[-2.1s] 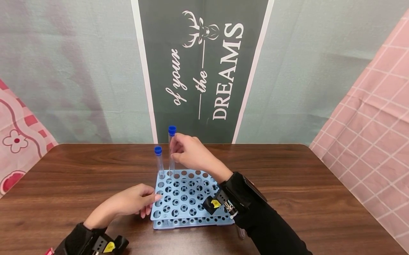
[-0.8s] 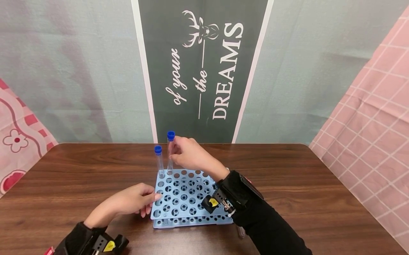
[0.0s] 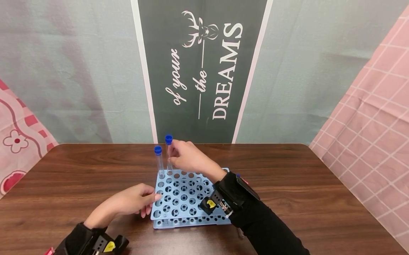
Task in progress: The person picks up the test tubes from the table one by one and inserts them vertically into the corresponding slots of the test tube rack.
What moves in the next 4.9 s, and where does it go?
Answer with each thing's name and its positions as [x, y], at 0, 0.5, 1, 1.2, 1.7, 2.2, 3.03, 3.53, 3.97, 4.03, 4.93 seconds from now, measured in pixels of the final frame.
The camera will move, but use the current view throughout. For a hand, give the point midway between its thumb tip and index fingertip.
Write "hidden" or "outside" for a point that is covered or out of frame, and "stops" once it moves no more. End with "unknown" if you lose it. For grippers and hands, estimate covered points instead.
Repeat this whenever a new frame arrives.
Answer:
right hand: [171, 159] [171, 162] [171, 163] [171, 164] [171, 164] [170, 163] [170, 163] [174, 164] [175, 166] [176, 166] [183, 166]

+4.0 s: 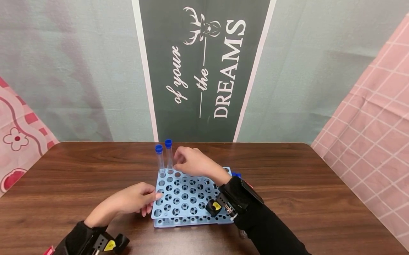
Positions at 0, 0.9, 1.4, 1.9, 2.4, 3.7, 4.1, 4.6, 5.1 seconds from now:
right hand: [177, 166] [184, 166] [185, 167] [187, 166] [194, 166] [218, 169] [225, 168] [233, 169] [238, 171]

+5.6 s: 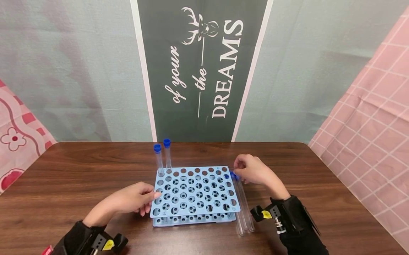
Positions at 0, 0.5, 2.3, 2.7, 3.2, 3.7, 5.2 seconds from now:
clear test tube with blue cap: [244, 203] [244, 203] [247, 202] [248, 202] [248, 203] [248, 203] [249, 195]
right hand: [239, 172] [243, 175] [245, 189] [246, 192] [247, 194] [248, 195] [249, 187]

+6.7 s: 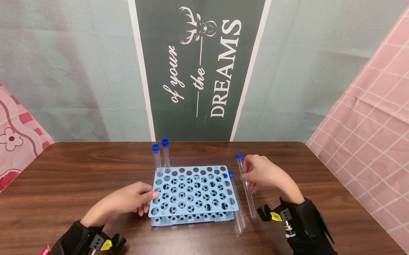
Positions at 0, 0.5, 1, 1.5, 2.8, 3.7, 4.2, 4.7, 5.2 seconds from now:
clear test tube with blue cap: [247, 186] [246, 183] [248, 181] [248, 180] [248, 177] [247, 176] [247, 172] [247, 169] [243, 166]
right hand: [248, 177] [249, 175] [251, 175] [253, 176] [255, 174] [253, 172] [253, 169] [253, 164] [250, 162]

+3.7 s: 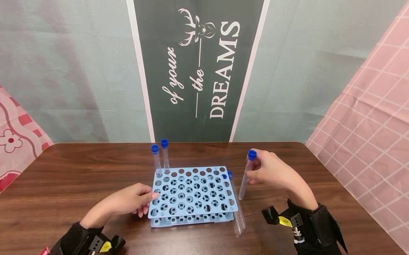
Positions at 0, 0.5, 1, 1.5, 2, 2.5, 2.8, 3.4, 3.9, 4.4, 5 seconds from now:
clear test tube with blue cap: [246, 176] [247, 173] [246, 169] [243, 167] [239, 165] [232, 164] [226, 163] [215, 162] [206, 162] [195, 160] [188, 157]
right hand: [252, 173] [253, 170] [253, 165] [249, 163] [246, 160] [240, 159] [233, 159] [219, 158] [211, 157] [198, 155] [191, 152]

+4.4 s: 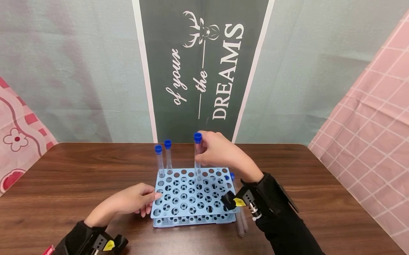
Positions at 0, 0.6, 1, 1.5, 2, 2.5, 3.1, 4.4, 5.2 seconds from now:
clear test tube with blue cap: [198, 160] [191, 157] [184, 155] [180, 153] [177, 154] [177, 157] [177, 160] [177, 168] [177, 167]
right hand: [201, 155] [193, 152] [187, 151] [182, 148] [179, 148] [178, 151] [178, 155] [178, 161] [181, 163]

